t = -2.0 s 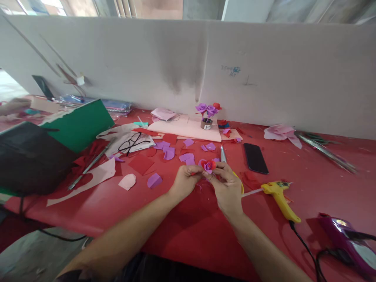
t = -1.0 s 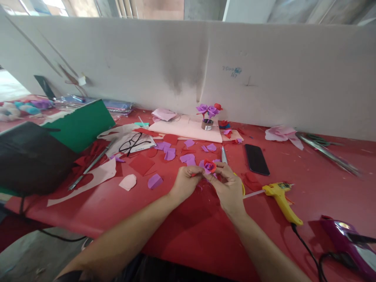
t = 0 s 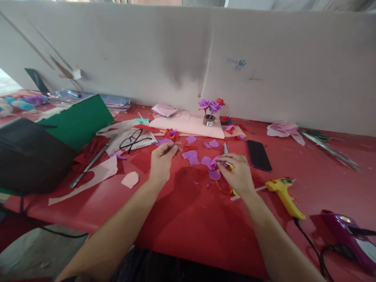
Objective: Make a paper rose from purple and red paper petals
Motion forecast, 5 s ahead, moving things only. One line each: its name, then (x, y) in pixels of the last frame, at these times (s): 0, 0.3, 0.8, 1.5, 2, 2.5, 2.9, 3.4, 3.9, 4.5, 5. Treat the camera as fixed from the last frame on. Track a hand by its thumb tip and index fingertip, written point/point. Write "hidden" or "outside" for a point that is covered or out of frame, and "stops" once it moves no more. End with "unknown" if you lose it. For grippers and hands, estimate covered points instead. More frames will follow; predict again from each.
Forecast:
purple and red paper rose: (173, 134) (174, 138) (193, 147) (205, 161) (208, 164) (208, 164) (208, 169) (207, 163) (191, 152) (189, 151) (191, 167)
purple paper petal: (194, 160) (192, 160) (202, 157) (203, 170) (204, 171) (206, 171) (207, 176) (208, 171) (208, 160) (205, 169) (193, 191)
left hand: (179, 146)/(178, 145) (179, 149)/(177, 151) (194, 159)/(190, 161) (202, 172)/(205, 170) (205, 171)/(207, 173) (205, 170)/(209, 172) (205, 170)/(209, 174) (205, 169)/(206, 173) (196, 160)/(195, 163) (205, 168)/(200, 166) (194, 186)/(192, 184)
right hand: (219, 162)/(215, 161) (198, 161)/(197, 160) (206, 161)/(209, 152) (203, 171)/(204, 171) (209, 169)/(211, 170) (212, 170)/(212, 170) (210, 171)/(212, 170) (210, 167)/(211, 164) (208, 161)/(211, 161) (203, 176)/(202, 164) (280, 197)/(290, 192)

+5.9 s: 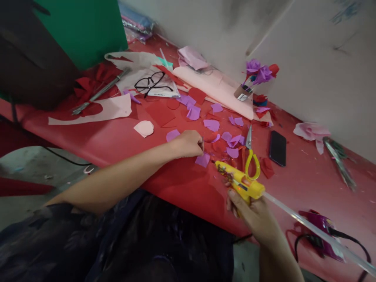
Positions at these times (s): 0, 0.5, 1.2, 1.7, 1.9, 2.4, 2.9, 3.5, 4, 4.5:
purple paper petal: (203, 160) (201, 160) (202, 160) (203, 160) (203, 159) (203, 160) (203, 161) (201, 161) (225, 123) (244, 138)
yellow hot glue gun: (242, 185) (228, 177) (228, 176) (232, 177) (233, 178) (239, 179) (239, 180) (246, 185) (297, 181) (302, 184)
left hand: (198, 154)/(201, 155) (199, 154)/(200, 155) (196, 155)/(200, 156) (197, 155)/(201, 156) (198, 155)/(201, 156) (197, 155)/(201, 156) (197, 155)/(201, 156) (198, 155)/(201, 156) (219, 122)/(217, 121) (246, 146)/(243, 145)
right hand: (230, 189)/(227, 190) (223, 182)/(218, 188) (222, 182)/(219, 191) (225, 183)/(223, 192) (227, 183)/(224, 192) (233, 184)/(230, 192) (231, 187)/(229, 196) (237, 190)/(234, 200) (292, 184)/(300, 185) (247, 146)/(240, 141)

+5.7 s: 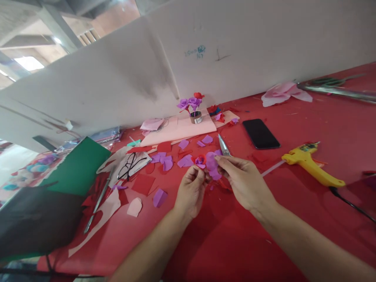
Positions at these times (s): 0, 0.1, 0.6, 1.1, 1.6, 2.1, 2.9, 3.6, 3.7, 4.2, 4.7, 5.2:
purple paper petal: (212, 162) (212, 163) (210, 165) (210, 167) (208, 169) (208, 170) (210, 167) (207, 161) (206, 161) (205, 160) (209, 164) (208, 163)
right hand: (215, 157)/(213, 162) (214, 157)/(211, 162) (212, 160)/(209, 163) (214, 161)/(212, 162) (214, 169)/(214, 161) (208, 171)/(212, 162) (206, 173)/(211, 168) (205, 175)/(206, 167) (205, 175)/(205, 167) (206, 174)/(205, 168) (208, 173)/(206, 168) (210, 173)/(206, 169)

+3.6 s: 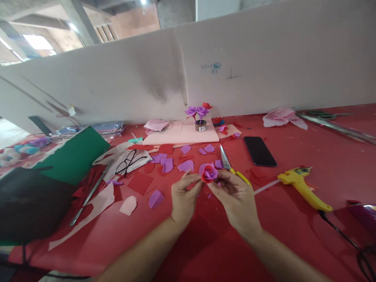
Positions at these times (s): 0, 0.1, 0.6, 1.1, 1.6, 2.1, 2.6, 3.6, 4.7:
purple and red paper rose: (209, 173) (208, 173) (208, 172) (208, 172) (207, 170) (211, 173) (209, 175) (213, 181) (212, 182)
left hand: (204, 180)/(206, 176) (204, 181)/(206, 176) (205, 180)/(206, 178) (205, 180)/(206, 179) (204, 179)/(205, 179) (205, 180)/(208, 179) (208, 182)/(209, 178) (209, 183)/(211, 182) (214, 184)/(215, 188)
right hand: (209, 182)/(210, 175) (209, 182)/(210, 174) (211, 181)/(209, 175) (211, 180)/(210, 175) (214, 180)/(210, 176) (208, 181)/(210, 173) (207, 183)/(207, 176) (205, 186)/(204, 179) (206, 189)/(206, 179)

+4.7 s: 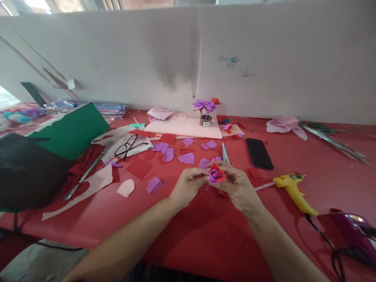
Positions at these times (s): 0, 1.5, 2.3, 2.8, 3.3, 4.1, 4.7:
purple and red paper rose: (216, 175) (212, 168) (214, 166) (207, 175) (216, 172) (211, 168) (217, 177)
left hand: (219, 177)/(218, 181) (200, 169)/(200, 177) (214, 179)/(216, 181) (221, 184)/(218, 187) (219, 181)/(220, 187) (212, 174)/(213, 177) (214, 176)/(213, 182)
right hand: (210, 181)/(210, 172) (211, 173)/(211, 174) (209, 174)/(212, 172) (211, 180)/(210, 177) (210, 181)/(217, 179) (218, 175)/(216, 173) (228, 172)/(225, 178)

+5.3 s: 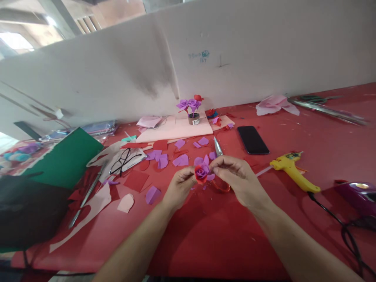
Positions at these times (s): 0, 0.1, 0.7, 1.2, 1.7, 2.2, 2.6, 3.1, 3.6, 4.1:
purple and red paper rose: (201, 173) (201, 173) (205, 176) (207, 179) (205, 174) (194, 163) (117, 144) (139, 139) (176, 153) (177, 159)
red paper petal: hidden hidden hidden hidden hidden hidden (191, 175) (192, 171) (194, 166) (195, 164)
left hand: (203, 175)/(202, 182) (203, 175)/(202, 181) (203, 176)/(204, 181) (205, 179)/(205, 185) (203, 176)/(202, 181) (195, 169)/(195, 170) (132, 149)/(130, 155) (146, 148)/(147, 151) (191, 166)/(190, 163) (194, 168)/(192, 168)
right hand: (214, 169)/(213, 174) (213, 168)/(212, 173) (212, 171)/(209, 170) (210, 168)/(208, 173) (211, 169)/(209, 172) (226, 153)/(226, 157) (219, 154)/(219, 157) (199, 179)/(198, 181) (195, 169)/(200, 167) (200, 166)/(200, 164)

